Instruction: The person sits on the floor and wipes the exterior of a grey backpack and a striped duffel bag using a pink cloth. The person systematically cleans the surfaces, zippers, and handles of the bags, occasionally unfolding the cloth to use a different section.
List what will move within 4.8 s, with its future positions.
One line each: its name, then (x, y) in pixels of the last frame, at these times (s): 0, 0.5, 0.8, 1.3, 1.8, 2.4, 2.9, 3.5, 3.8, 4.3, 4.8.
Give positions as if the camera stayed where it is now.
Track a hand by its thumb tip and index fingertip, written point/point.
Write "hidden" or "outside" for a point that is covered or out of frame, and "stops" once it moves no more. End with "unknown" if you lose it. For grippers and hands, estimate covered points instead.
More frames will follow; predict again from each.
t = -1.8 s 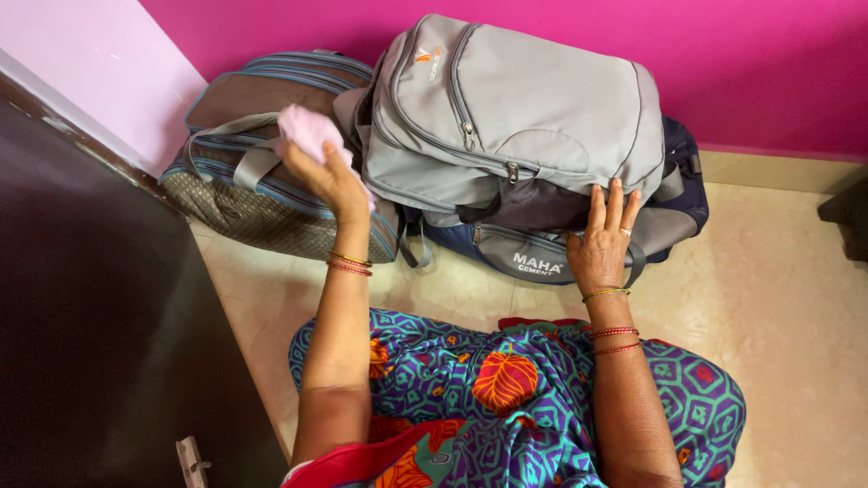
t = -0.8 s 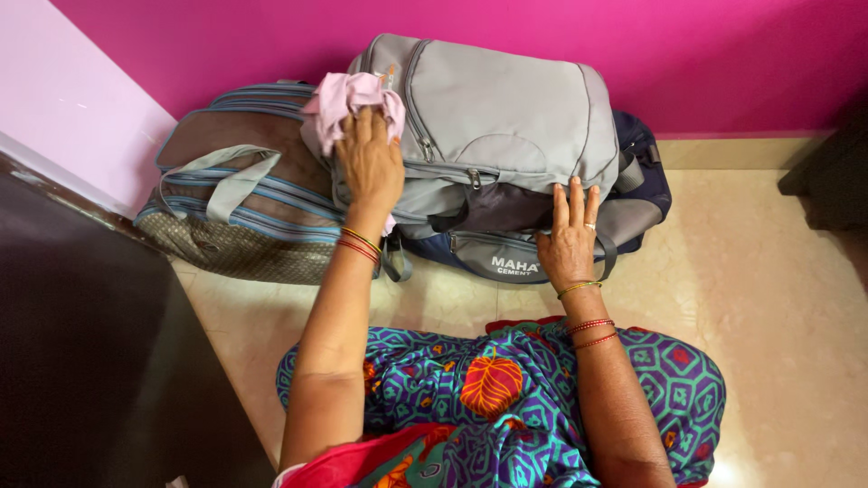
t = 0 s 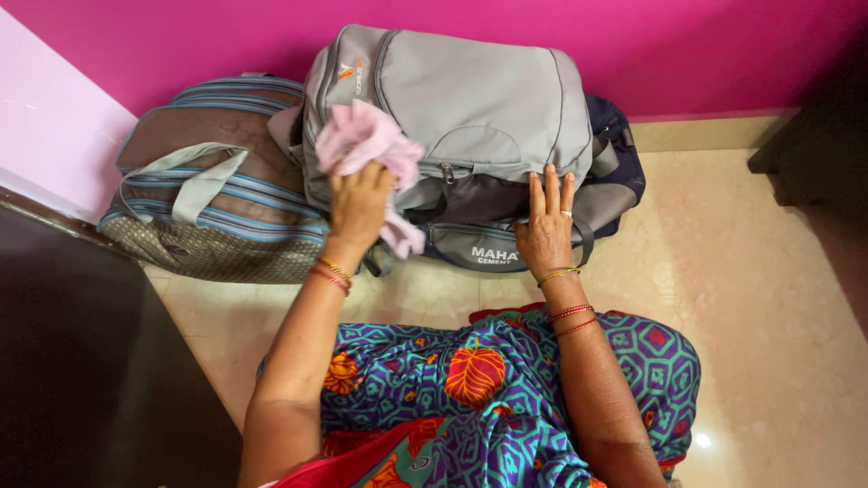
pink cloth: (369, 152) (346, 191) (355, 206) (364, 211) (360, 214) (481, 137) (395, 117) (346, 65) (466, 39) (469, 97) (495, 57)
left hand: (388, 185)/(391, 172) (385, 202)/(373, 181) (392, 222)/(384, 207) (393, 231)/(390, 210) (393, 228)/(387, 214) (335, 211)/(327, 202) (343, 208)/(298, 199) (330, 201)/(312, 198) stops
right hand: (519, 228)/(534, 175) (515, 229)/(532, 176) (460, 207)/(474, 189) (433, 182)/(447, 190) (480, 201)/(493, 196) (506, 163)/(511, 153) (380, 155)/(377, 114) (366, 63)/(349, 37) (498, 38)/(495, 28) (498, 112)/(483, 91) (509, 52)/(529, 40)

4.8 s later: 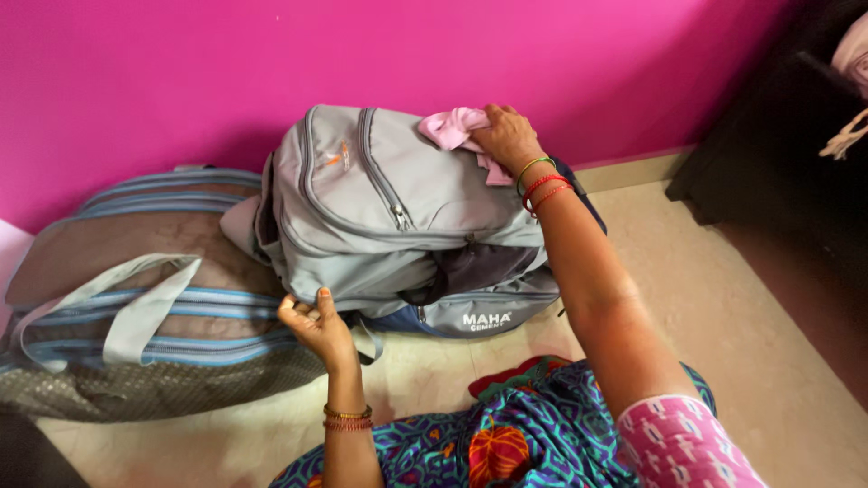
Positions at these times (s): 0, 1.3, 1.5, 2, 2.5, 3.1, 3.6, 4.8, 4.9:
pink cloth: (461, 133) (555, 240) (533, 257) (561, 258) (470, 309) (383, 334) (464, 349) (466, 320) (464, 321)
left hand: (323, 291)/(298, 293) (321, 297)/(294, 298) (320, 299)/(292, 299) (323, 297)/(296, 300) (483, 340)/(469, 310) (383, 324)/(363, 310) (472, 358)/(473, 343) (444, 323)/(440, 306) (445, 325)/(440, 307)
right hand: (476, 129)/(490, 117) (553, 259)/(554, 245) (527, 281)/(536, 262) (549, 279)/(560, 273) (475, 340)/(467, 313) (500, 319)/(495, 299) (509, 313)/(509, 299) (477, 349)/(461, 323) (475, 340)/(463, 323)

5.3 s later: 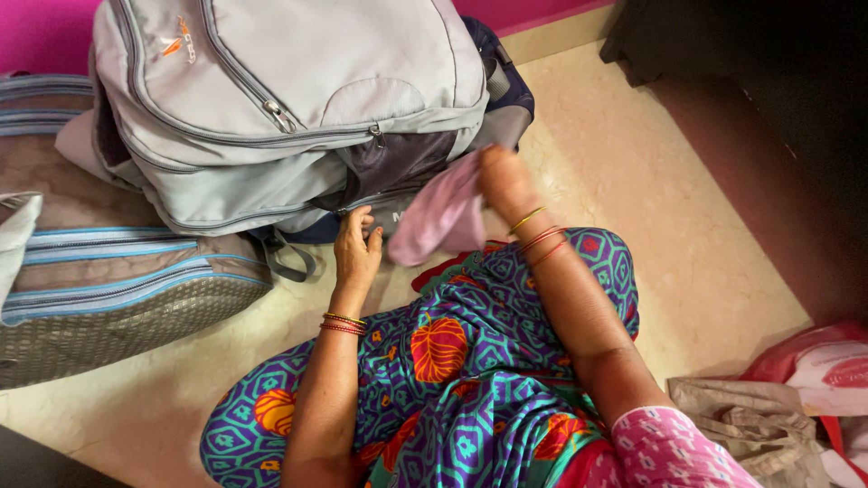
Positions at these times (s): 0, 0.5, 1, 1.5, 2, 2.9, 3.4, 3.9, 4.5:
pink cloth: (441, 213) (492, 125) (482, 138) (567, 124) (531, 141) (487, 187) (451, 222) (366, 238) (329, 226)
left hand: (378, 228)/(367, 206) (382, 230)/(370, 207) (386, 233)/(375, 210) (387, 234)/(377, 212) (386, 238)/(377, 217) (386, 239)/(379, 218) (431, 263)/(414, 241) (367, 252)/(372, 243) (357, 227)/(359, 223)
right hand: (489, 171)/(488, 159) (479, 153)/(489, 120) (480, 163)/(484, 136) (573, 111)/(577, 116) (547, 120)/(542, 125) (483, 176)/(482, 173) (448, 209)/(448, 200) (383, 234)/(390, 231) (412, 219)/(420, 206)

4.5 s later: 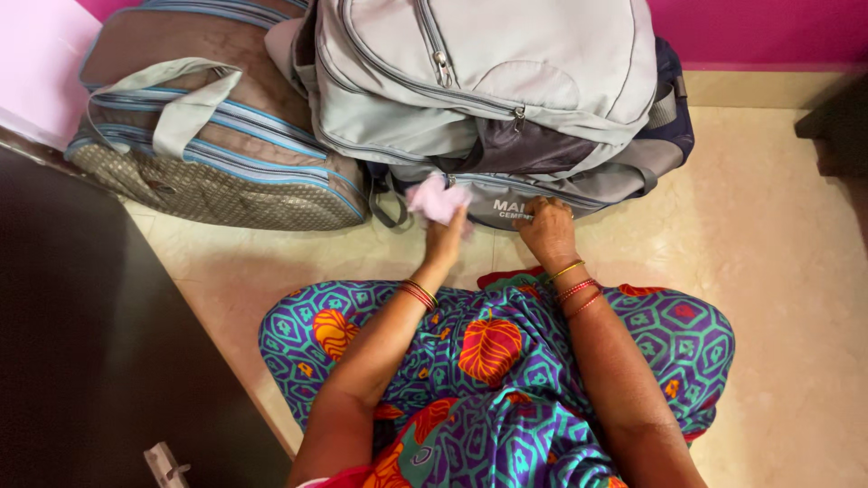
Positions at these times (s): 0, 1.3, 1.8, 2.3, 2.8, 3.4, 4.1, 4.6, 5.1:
pink cloth: (438, 199) (407, 191) (401, 191) (223, 133) (278, 130) (345, 183) (330, 177) (264, 182) (319, 189)
left hand: (462, 209)/(464, 207) (415, 189)/(413, 187) (396, 186)/(393, 177) (235, 129)/(211, 131) (319, 157)/(286, 130) (372, 174)/(362, 157) (355, 171)/(348, 162) (311, 176)/(276, 183) (319, 176)/(299, 195)

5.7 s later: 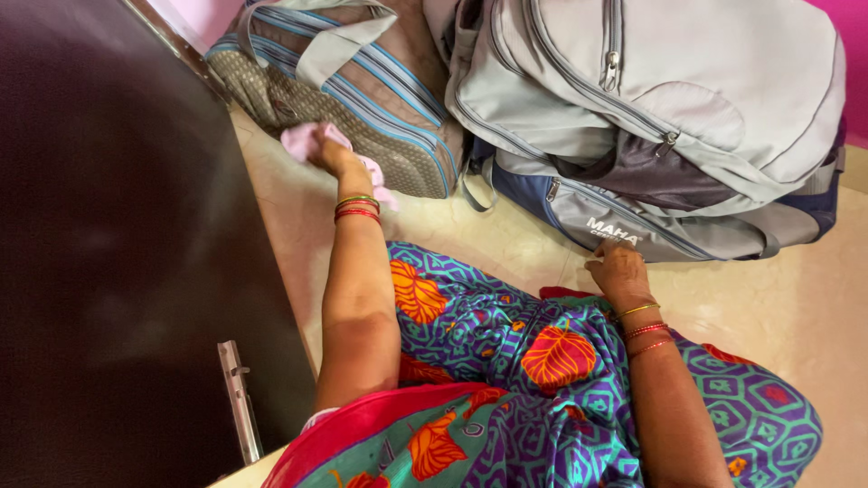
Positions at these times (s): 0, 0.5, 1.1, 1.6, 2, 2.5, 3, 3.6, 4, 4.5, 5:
pink cloth: (330, 152) (404, 170) (410, 187) (357, 100) (356, 114) (371, 105) (346, 29) (353, 30) (382, 65) (390, 99) (371, 96)
left hand: (332, 107)/(309, 129) (399, 137)/(383, 144) (357, 156)/(378, 166) (395, 94)/(361, 75) (401, 118)/(369, 92) (386, 105)/(373, 87) (426, 49)/outside (413, 64)/(409, 20) (446, 129)/(433, 90) (428, 129)/(424, 105) (408, 118)/(400, 104)

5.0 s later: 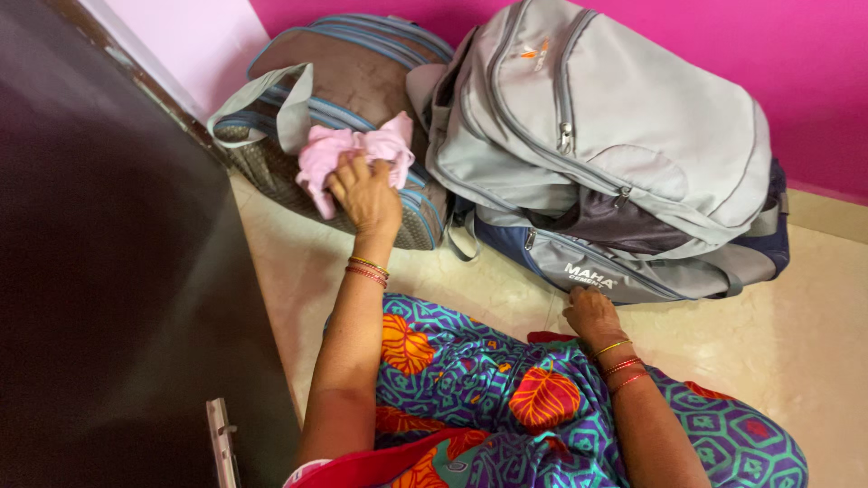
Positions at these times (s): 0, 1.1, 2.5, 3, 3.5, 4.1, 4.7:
pink cloth: (355, 156) (349, 166) (378, 229) (404, 239) (408, 247) (418, 258) (431, 178)
left hand: (389, 173)/(381, 162) (356, 203)/(346, 191) (380, 225)/(363, 211) (391, 229)/(391, 220) (410, 250)/(404, 238) (413, 254)/(417, 249) (456, 191)/(455, 187)

